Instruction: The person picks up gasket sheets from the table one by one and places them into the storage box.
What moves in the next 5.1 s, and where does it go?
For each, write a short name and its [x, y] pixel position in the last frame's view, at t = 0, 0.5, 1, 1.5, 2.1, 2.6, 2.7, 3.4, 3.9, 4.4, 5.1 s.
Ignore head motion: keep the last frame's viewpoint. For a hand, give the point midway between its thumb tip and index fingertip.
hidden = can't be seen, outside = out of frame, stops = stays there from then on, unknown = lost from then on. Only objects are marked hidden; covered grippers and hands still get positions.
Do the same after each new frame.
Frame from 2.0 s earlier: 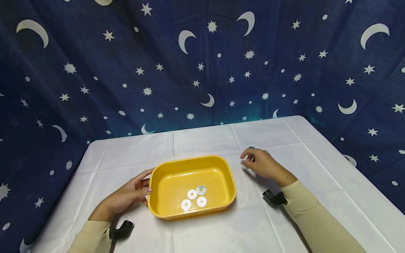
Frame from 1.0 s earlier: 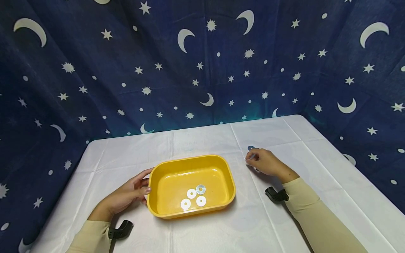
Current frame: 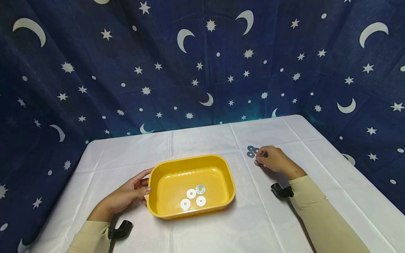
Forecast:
round metal gasket washer: [258, 163] [257, 163] [257, 163] [257, 163] [253, 163] [247, 164] [246, 164] [236, 165] [229, 167] [216, 166] [200, 171]
right hand: [259, 160] [260, 163] [260, 164] [258, 164] [255, 163] [249, 163] [247, 163] [237, 166] [230, 168] [217, 168] [201, 172]

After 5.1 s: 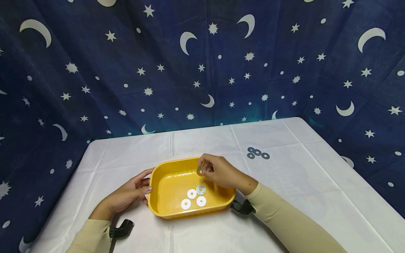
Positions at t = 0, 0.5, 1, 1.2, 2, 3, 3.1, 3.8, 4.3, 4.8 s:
round metal gasket washer: [201, 171] [196, 179] [195, 183] stops
right hand: [202, 172] [196, 179] [195, 183] [196, 182] [208, 166] [246, 153] [248, 154] [251, 156] [253, 160] [252, 160]

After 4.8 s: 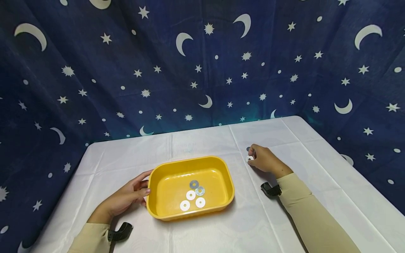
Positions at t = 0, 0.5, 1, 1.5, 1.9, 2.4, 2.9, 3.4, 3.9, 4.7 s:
round metal gasket washer: [250, 159] [245, 161] [239, 163] [234, 165] [230, 166] [228, 165] [223, 165] [205, 175] [192, 181] [184, 188]
right hand: [251, 159] [247, 158] [240, 161] [235, 164] [230, 165] [228, 164] [222, 166] [205, 175] [192, 182] [184, 187]

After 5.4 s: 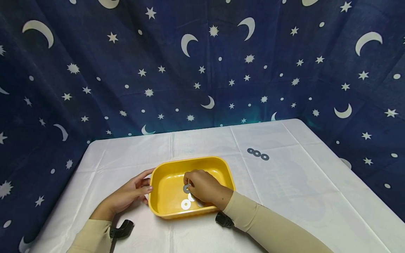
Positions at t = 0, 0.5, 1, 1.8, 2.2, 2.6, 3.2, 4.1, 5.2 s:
right hand: [188, 187] [187, 184] [200, 170] [232, 154] [240, 153] [243, 155] [243, 157] [243, 158] [257, 154]

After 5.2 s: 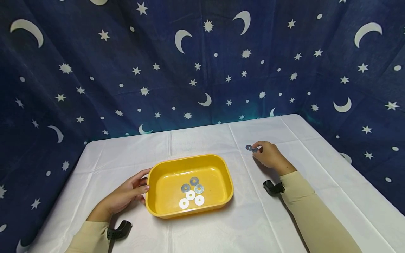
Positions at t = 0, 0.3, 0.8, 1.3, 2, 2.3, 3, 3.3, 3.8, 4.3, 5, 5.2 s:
round metal gasket washer: [255, 150] [255, 150] [255, 150] [255, 151] [254, 149] [254, 147] [249, 143] [241, 146] [234, 151] [232, 154] [229, 157] [229, 158]
right hand: [255, 151] [256, 152] [257, 152] [257, 153] [258, 150] [260, 148] [254, 142] [246, 145] [238, 149] [235, 152] [232, 156] [231, 157]

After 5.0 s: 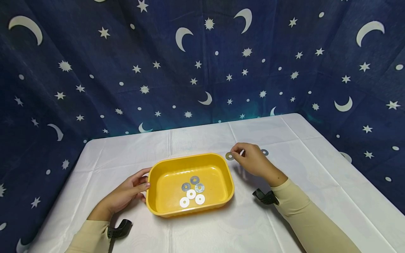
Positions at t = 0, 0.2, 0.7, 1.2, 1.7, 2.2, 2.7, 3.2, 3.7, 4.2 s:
round metal gasket washer: [230, 156] [229, 157] [228, 160] [228, 155] [220, 162] [207, 169] [201, 177] stops
right hand: [232, 155] [232, 156] [229, 159] [231, 155] [223, 161] [208, 169] [201, 176] [203, 178] stops

